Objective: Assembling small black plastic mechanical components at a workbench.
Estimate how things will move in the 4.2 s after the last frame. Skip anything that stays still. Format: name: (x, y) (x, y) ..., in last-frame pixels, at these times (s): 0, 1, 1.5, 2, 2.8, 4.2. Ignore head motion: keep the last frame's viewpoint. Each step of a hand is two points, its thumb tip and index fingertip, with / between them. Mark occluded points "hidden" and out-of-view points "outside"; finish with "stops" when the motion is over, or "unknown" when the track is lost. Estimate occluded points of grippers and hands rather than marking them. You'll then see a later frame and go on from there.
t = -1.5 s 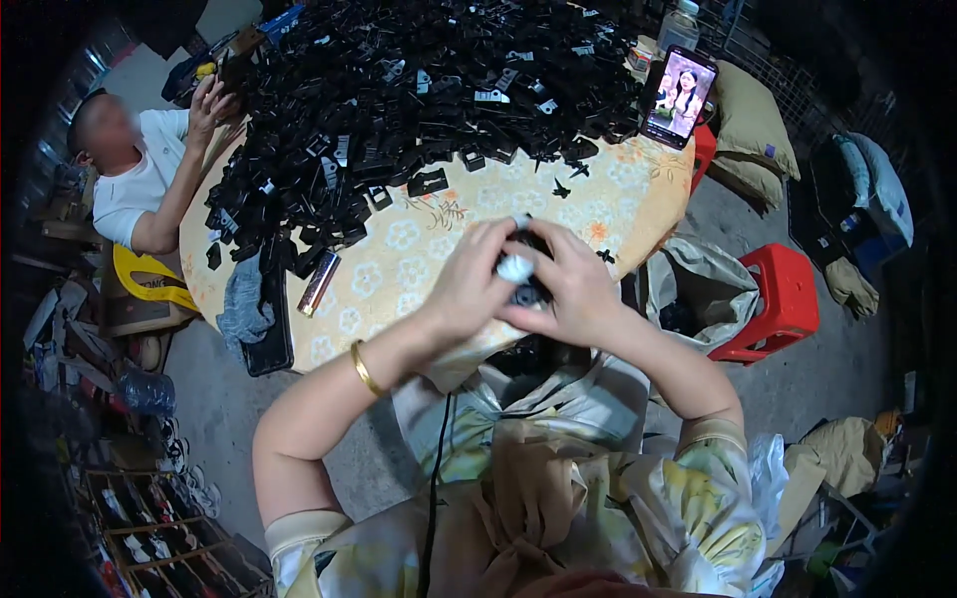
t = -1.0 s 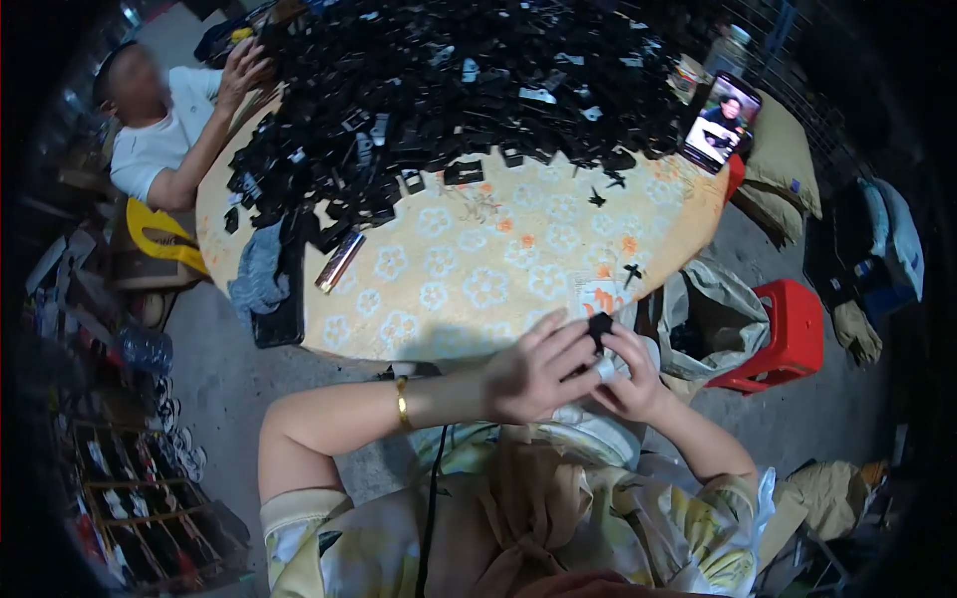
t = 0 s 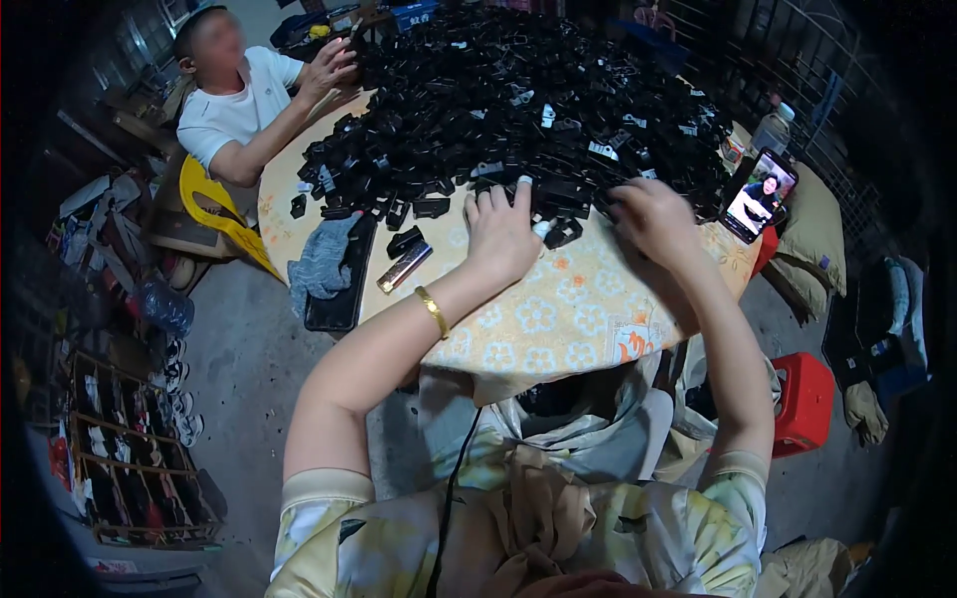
black plastic buckle clip: hidden (577, 172) (545, 164) (542, 174) (575, 295) (575, 295)
left hand: (535, 229)/(522, 178) (531, 190)/(529, 172) (531, 185)/(532, 165) (538, 183)/(533, 162) (554, 240)/(547, 219) (537, 184)/(537, 165)
right hand: (623, 213)/(623, 194) (569, 190)/(573, 163) (543, 182)/(549, 157) (551, 192)/(556, 168) (572, 205)/(576, 184) (564, 192)/(561, 164)

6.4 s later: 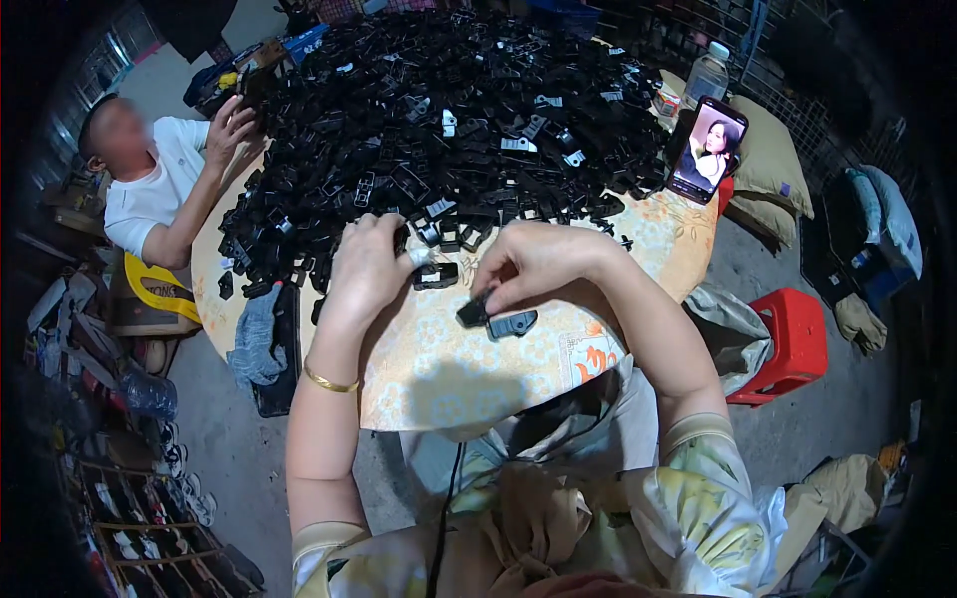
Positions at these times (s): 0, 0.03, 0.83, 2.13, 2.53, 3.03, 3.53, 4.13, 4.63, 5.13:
black plastic buckle clip: (476, 311) (476, 319) (486, 327) stops
black plastic buckle clip: hidden hidden hidden hidden (379, 187) (454, 192) (465, 194) (450, 201) (518, 279) (508, 306)
left hand: (408, 251)/(395, 219) (410, 255)/(399, 221) (393, 204)/(393, 183) (371, 195)/(363, 176) (372, 202)/(366, 176) (464, 210)/(464, 183) (459, 207)/(457, 182) (463, 211)/(449, 181) (521, 290)/(531, 263) (369, 197)/(366, 176)
right hand: (492, 304)/(481, 290) (493, 312)/(483, 297) (504, 219)/(496, 206) (494, 180)/(490, 164) (474, 204)/(466, 186) (471, 191)/(465, 177) (483, 191)/(481, 186) (476, 204)/(476, 194) (531, 159)/(535, 156) (513, 223)/(510, 201)

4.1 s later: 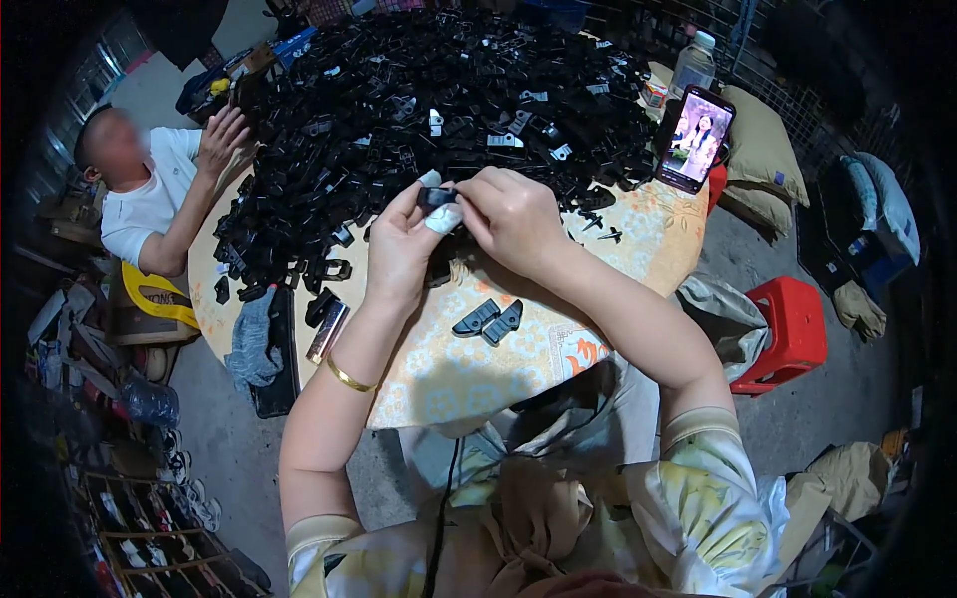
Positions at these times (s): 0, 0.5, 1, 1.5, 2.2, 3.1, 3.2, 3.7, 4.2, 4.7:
black plastic buckle clip: (437, 197) (507, 273) (497, 303) stops
black plastic buckle clip: hidden hidden hidden (458, 205) (443, 185) (440, 186) (440, 188) (432, 185) (465, 188) (501, 281)
left hand: (450, 207)/(437, 178) (511, 284)/(520, 256) (360, 197)/(357, 176) (457, 226)/(453, 200) (440, 204)/(424, 176) (447, 204)/(449, 174) (446, 206)/(446, 177) (422, 196)/(422, 175) (402, 181)/(390, 157) (404, 140)/(389, 129)
right hand: (464, 200)/(463, 190) (518, 153)/(523, 150) (502, 217)/(499, 195) (469, 194)/(457, 168) (458, 201)/(453, 156) (459, 199)/(457, 156) (457, 200)/(456, 154) (456, 205)/(444, 175) (472, 213)/(458, 184) (489, 185)/(491, 169)

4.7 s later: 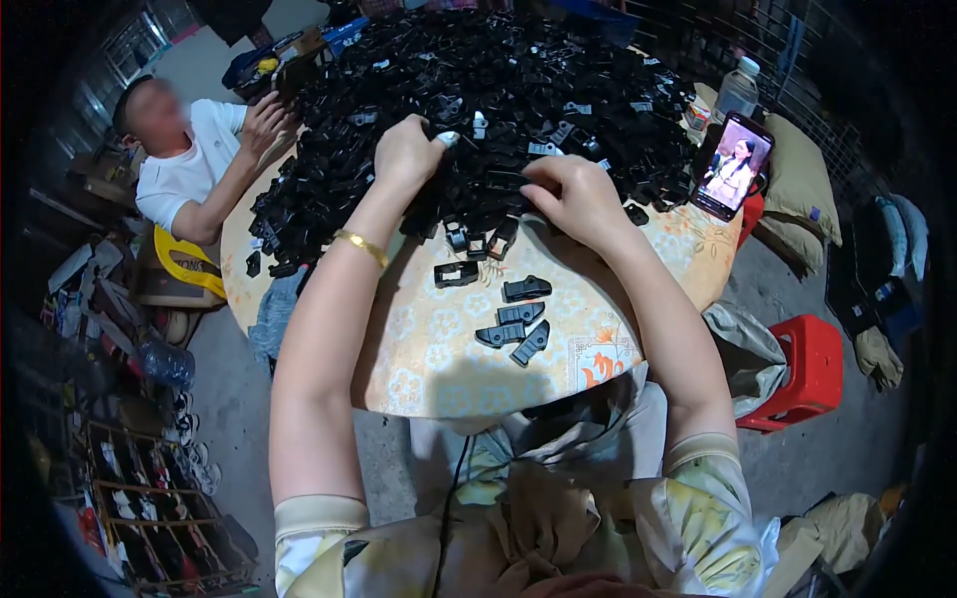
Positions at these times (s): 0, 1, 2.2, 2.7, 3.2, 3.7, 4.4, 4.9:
black plastic buckle clip: hidden (442, 175) (486, 189) (480, 209) (565, 313) stops
left hand: (443, 139)/(429, 127) (437, 184)/(445, 173) (480, 203)/(473, 173) (484, 222)/(484, 179) (494, 219)/(494, 202) (457, 161)/(438, 151) (479, 223)/(478, 195) (502, 232)/(480, 182)
right hand: (523, 192)/(525, 177) (514, 194)/(519, 175) (504, 192)/(497, 177) (533, 159)/(527, 148) (508, 257)/(497, 232) (507, 209)/(508, 187) (492, 230)/(489, 178) (487, 200)/(496, 176)

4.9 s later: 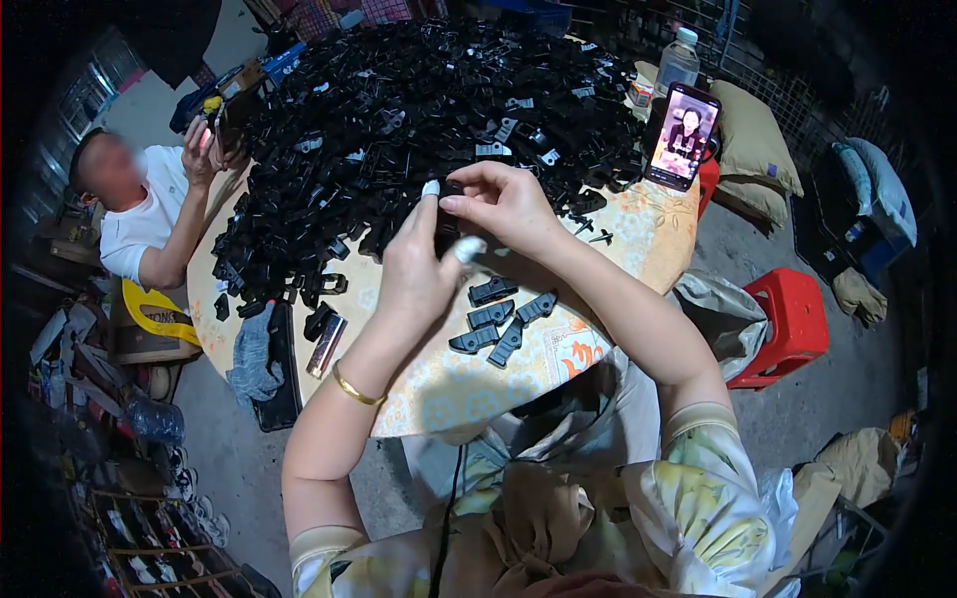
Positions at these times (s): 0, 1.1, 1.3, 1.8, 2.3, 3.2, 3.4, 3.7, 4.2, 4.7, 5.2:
black plastic buckle clip: (447, 218) (505, 294) (513, 294) stops
black plastic buckle clip: hidden hidden hidden hidden (460, 171) (484, 229) (514, 284) (530, 304) stops
left hand: (462, 237)/(432, 191) (499, 312)/(495, 282) (475, 237)/(469, 224) (430, 151)/(415, 138) (450, 185)/(441, 161) (491, 248)/(489, 200) (516, 297)/(526, 256) (443, 174)/(442, 168) (443, 138)/(442, 122) (427, 194)/(427, 166) (430, 228)/(429, 214)
right hand: (443, 208)/(448, 182) (488, 203)/(495, 182) (494, 195)/(494, 178) (492, 151)/(488, 135) (475, 163)/(470, 162) (494, 172)/(502, 165) (500, 223)/(510, 200) (493, 202)/(491, 180) (488, 171)/(488, 143) (458, 203)/(448, 167) (453, 213)/(437, 184)

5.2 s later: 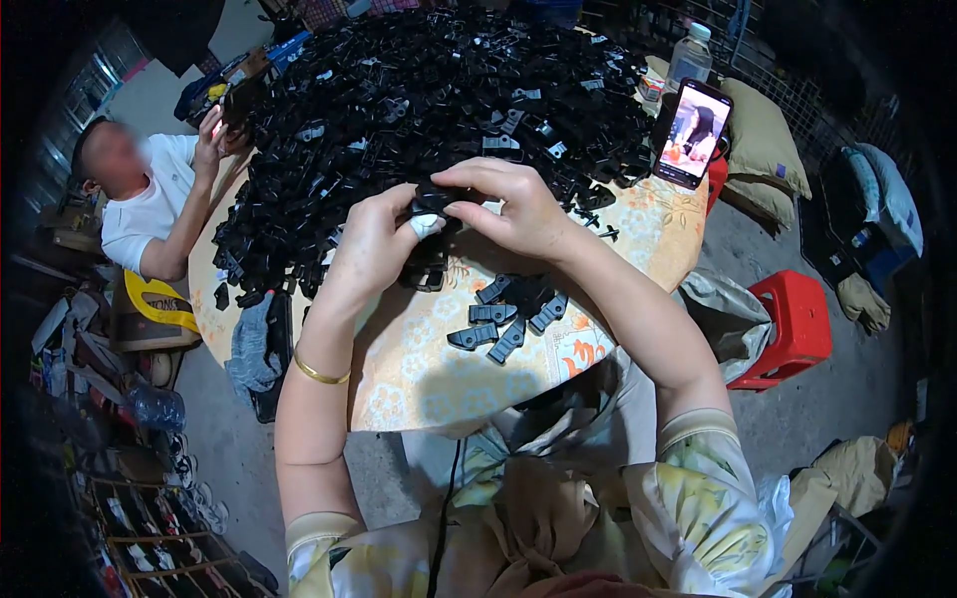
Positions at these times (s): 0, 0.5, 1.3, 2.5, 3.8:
black plastic buckle clip: (434, 199) (441, 193) (543, 291) stops
black plastic buckle clip: hidden hidden (465, 189) (458, 180) (534, 281)
left hand: (431, 221)/(430, 206) (445, 196)/(438, 171) (454, 194)/(456, 175) (455, 208)/(456, 181) (526, 295)/(536, 261)
right hand: (454, 206)/(438, 176) (450, 207)/(440, 154) (526, 209)/(553, 191) (473, 170)/(449, 158) (490, 199)/(500, 184)

